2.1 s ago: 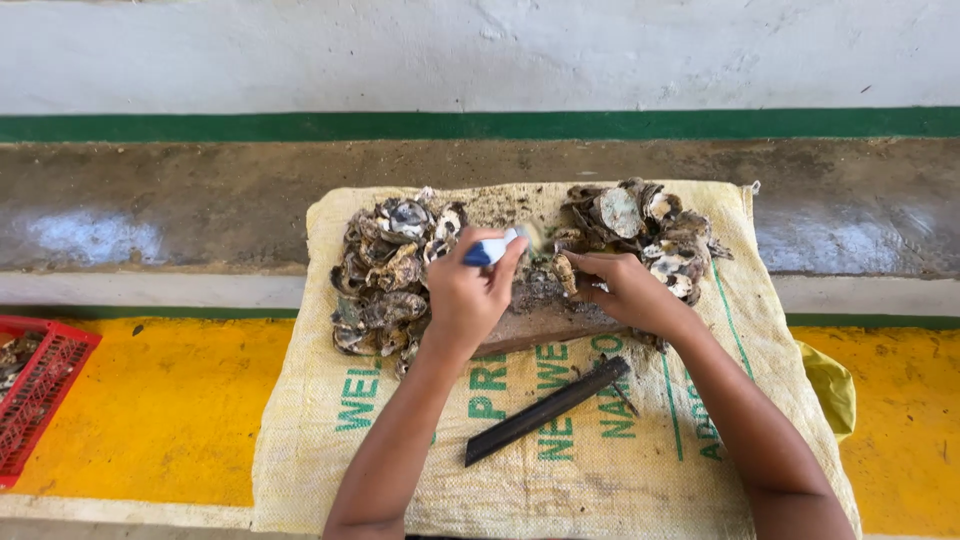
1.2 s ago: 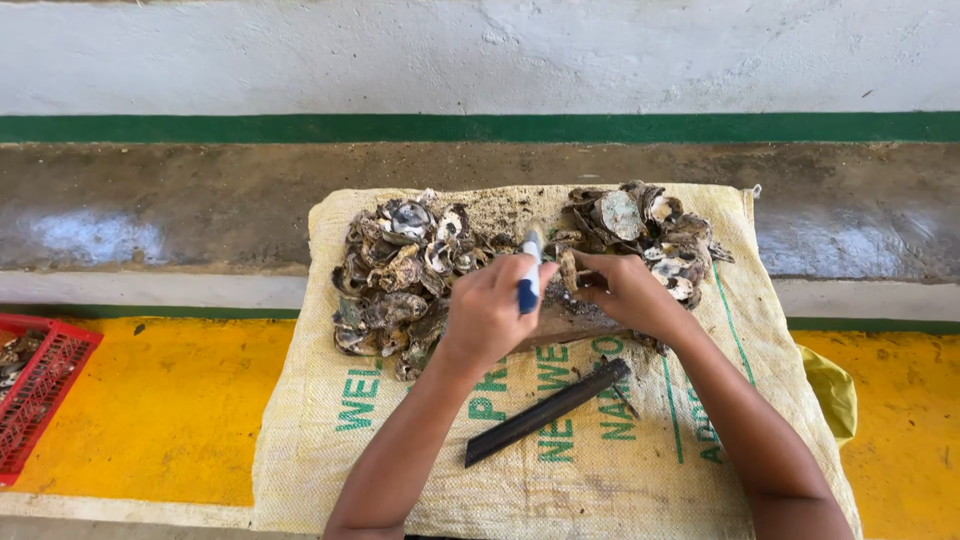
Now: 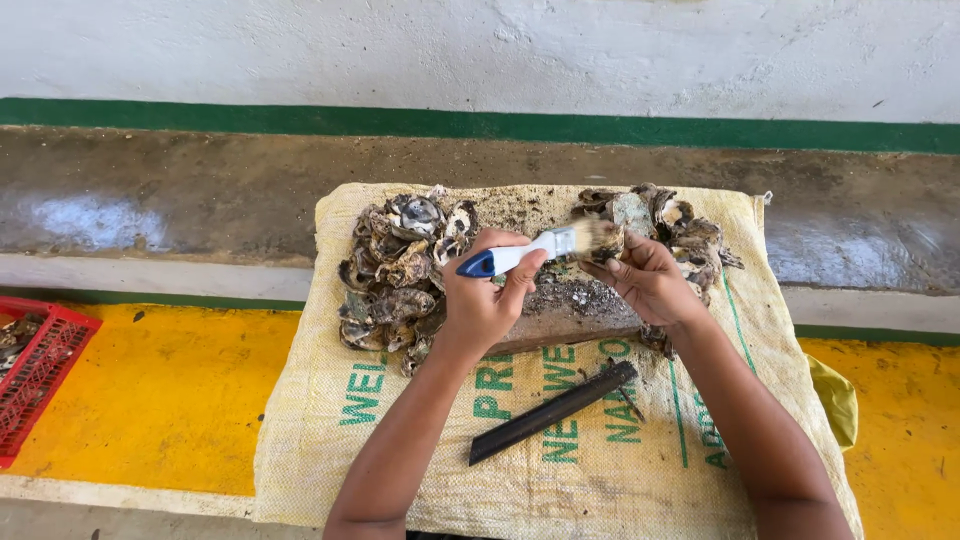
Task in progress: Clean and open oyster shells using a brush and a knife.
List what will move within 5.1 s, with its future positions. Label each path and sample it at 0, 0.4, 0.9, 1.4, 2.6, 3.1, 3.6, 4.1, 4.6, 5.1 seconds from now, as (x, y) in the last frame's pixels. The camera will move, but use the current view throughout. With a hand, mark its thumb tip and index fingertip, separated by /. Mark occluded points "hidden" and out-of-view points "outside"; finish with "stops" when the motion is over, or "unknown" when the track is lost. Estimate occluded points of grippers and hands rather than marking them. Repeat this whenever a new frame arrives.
white and blue paintbrush: (525, 253) (542, 259) (564, 279) (373, 229) (500, 296) (490, 306) stops
black metal knife: (554, 411) (554, 411) (554, 411) (554, 411) (554, 411) (565, 414) (571, 396) (533, 334) (567, 314) (575, 319)
small tan oyster shell: (602, 240) (609, 244) (607, 251) (531, 256) hidden hidden hidden hidden hidden hidden
gray oyster shell: hidden hidden hidden hidden hidden hidden (701, 238) (684, 267) (637, 265) (638, 276)
left hand: (540, 252)/(534, 252) (557, 264)/(546, 262) (589, 301)/(570, 298) (392, 230)/(373, 221) (488, 366)/(505, 353) (548, 448)/(542, 397) (545, 439)/(531, 410) (505, 391)/(494, 366) (539, 375)/(530, 324) (559, 370)/(549, 319)
right hand: (611, 263)/(596, 233) (626, 239)/(612, 223) (635, 232)/(596, 227) (525, 274)/(511, 247) (682, 253)/(676, 236) (657, 281)/(629, 262) (729, 247)/(721, 246) (706, 269)/(699, 241) (646, 273)/(648, 242) (656, 277)/(657, 265)

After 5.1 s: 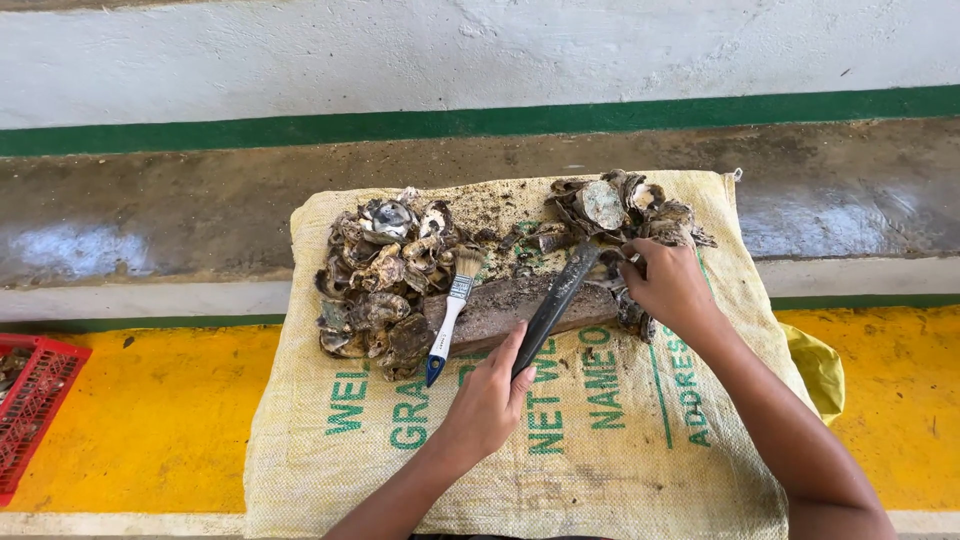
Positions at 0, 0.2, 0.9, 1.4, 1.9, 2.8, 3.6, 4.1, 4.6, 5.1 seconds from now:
white and blue paintbrush: (454, 307) (454, 307) (454, 307) (454, 307) (454, 307) (454, 307) (461, 287) (487, 254) (549, 228) (558, 218)
black metal knife: (546, 315) (545, 303) (535, 296) (552, 307) (550, 310) (564, 379) (545, 429) stops
gray oyster shell: (609, 267) (606, 269) (604, 268) (607, 266) (606, 263) (612, 259) (593, 263) (575, 227) (578, 210) (587, 199)
left hand: (533, 367)/(520, 317) (532, 366)/(522, 317) (519, 360)/(499, 312) (525, 367)/(505, 320) (528, 365)/(512, 319) (517, 417)/(521, 379) (471, 311)/(465, 297) (510, 257)/(502, 244) (568, 246)/(561, 228) (575, 232)/(568, 216)
right hand: (626, 267)/(627, 255) (626, 268)/(628, 253) (625, 266)/(628, 248) (625, 265)/(625, 249) (626, 265)/(626, 248) (629, 261)/(631, 249) (587, 280)/(587, 244) (596, 226)/(574, 212) (591, 214)/(574, 191) (605, 200)/(598, 168)

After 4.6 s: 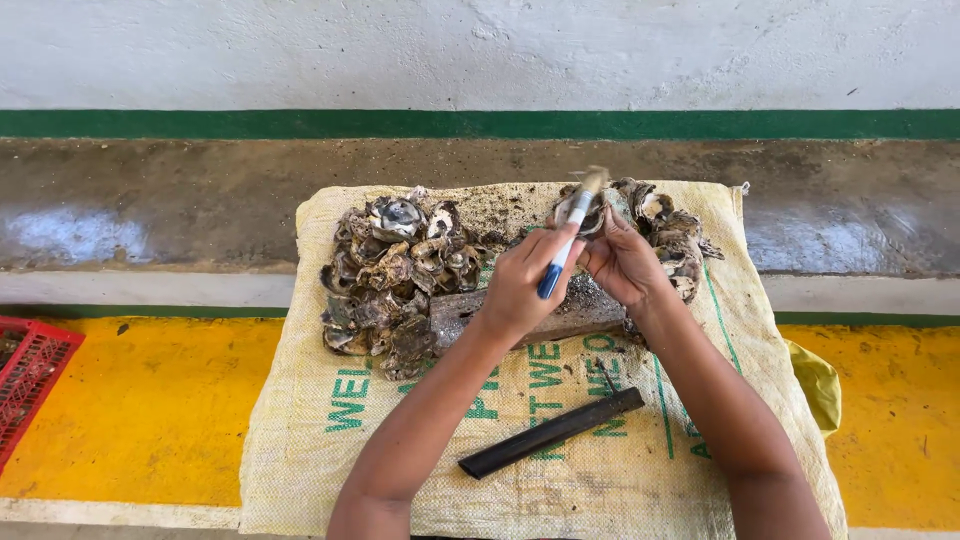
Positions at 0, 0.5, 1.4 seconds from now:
gray oyster shell: (591, 214) (601, 204) (615, 201)
right hand: (604, 219)/(588, 195) (619, 206)/(614, 173) (633, 205)/(633, 174)

